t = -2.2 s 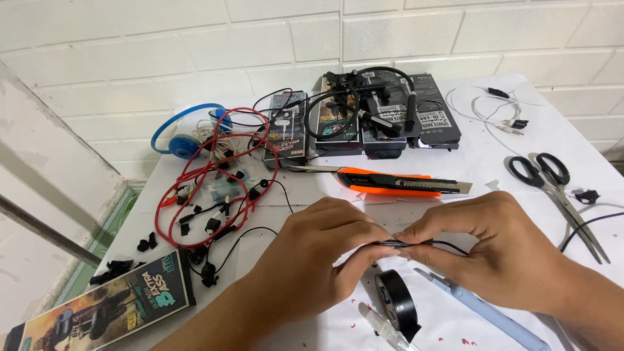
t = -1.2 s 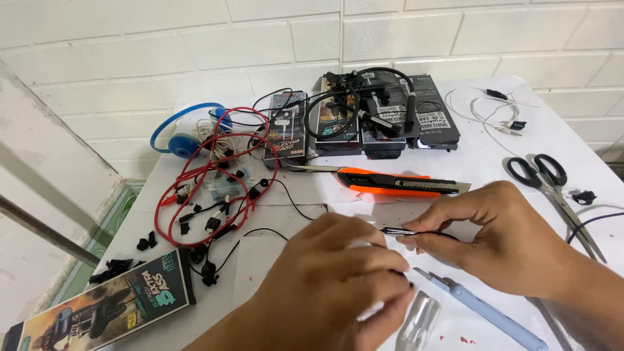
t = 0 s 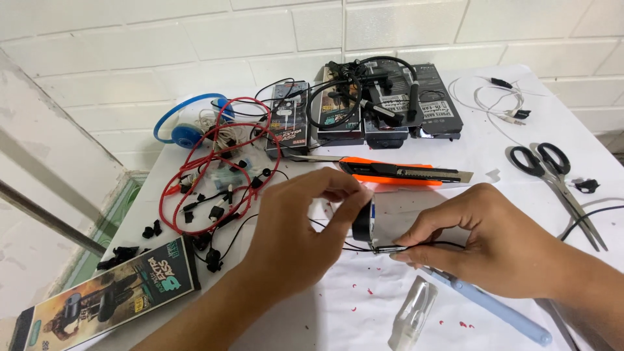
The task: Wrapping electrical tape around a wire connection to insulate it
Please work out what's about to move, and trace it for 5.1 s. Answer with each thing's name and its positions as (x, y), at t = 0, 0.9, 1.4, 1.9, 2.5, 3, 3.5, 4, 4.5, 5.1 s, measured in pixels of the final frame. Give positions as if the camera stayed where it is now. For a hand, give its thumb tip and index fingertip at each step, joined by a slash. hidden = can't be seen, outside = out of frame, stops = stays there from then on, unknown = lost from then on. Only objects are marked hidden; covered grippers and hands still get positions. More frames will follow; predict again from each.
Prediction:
black electrical tape roll: (364, 220) (390, 264) (386, 263) (383, 263) (384, 264) (382, 268) (386, 262) (377, 260) (380, 266) (385, 256)
thin black spliced cable: (388, 249) (402, 232) (400, 231) (397, 230) (397, 230) (393, 235) (399, 227) (395, 227) (394, 233) (392, 221)
left hand: (364, 195)/(362, 193) (398, 229)/(395, 231) (395, 222)/(386, 233) (389, 228)/(385, 238) (389, 231)/(384, 236) (386, 234)/(376, 241) (390, 226)/(377, 226) (383, 219)/(387, 231) (385, 232)/(379, 242) (363, 228)/(373, 225)
right hand: (401, 259)/(397, 257) (411, 244)/(402, 234) (409, 247)/(403, 238) (407, 245)/(401, 232) (408, 243)/(399, 230) (412, 244)/(403, 231) (416, 244)/(412, 227) (413, 246)/(402, 218) (406, 254)/(402, 227) (399, 228)/(414, 270)

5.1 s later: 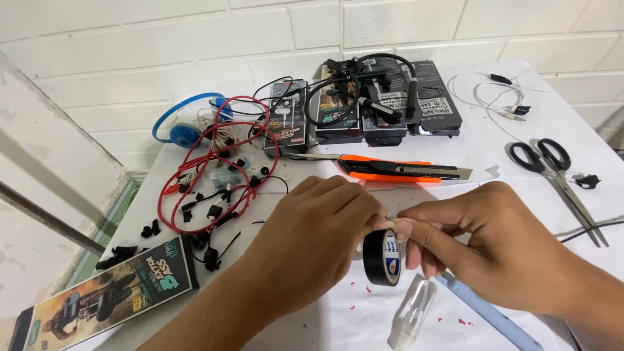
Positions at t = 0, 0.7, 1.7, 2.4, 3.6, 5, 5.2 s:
black electrical tape roll: (382, 256) (383, 252) (379, 248) (391, 249) (395, 213) (417, 187) (417, 184)
thin black spliced cable: (389, 220) (386, 217) (398, 226) (399, 224) (389, 194) (416, 226) (409, 225)
left hand: (360, 228)/(370, 225) (378, 223)/(369, 219) (371, 223)/(372, 235) (394, 224)/(375, 226) (358, 196)/(361, 194) (402, 230)/(395, 227) (395, 221)/(394, 225)
right hand: (396, 227)/(411, 270) (396, 214)/(406, 258) (400, 211)/(409, 229) (399, 234)/(374, 248) (412, 202)/(377, 188) (424, 172)/(404, 169) (434, 175)/(411, 158)

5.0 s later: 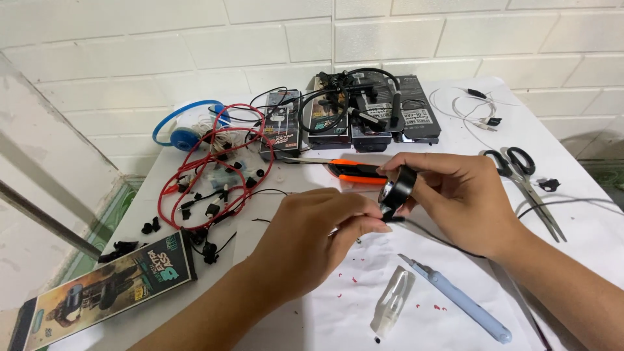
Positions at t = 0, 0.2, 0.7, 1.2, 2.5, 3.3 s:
black electrical tape roll: (397, 188) (397, 185) (371, 193) (358, 203) (365, 206) (383, 216)
thin black spliced cable: (393, 219) (388, 220) (352, 183) (358, 188) (368, 196) (382, 222)
left hand: (381, 223)/(376, 221) (376, 216)/(375, 220) (347, 188)/(354, 185) (339, 188)/(348, 186) (357, 190)/(353, 199) (373, 213)/(365, 227)
right hand: (403, 175)/(385, 171) (411, 177)/(391, 162) (397, 206)/(377, 203) (354, 249)/(352, 243) (366, 222)/(395, 231) (392, 206)/(369, 200)

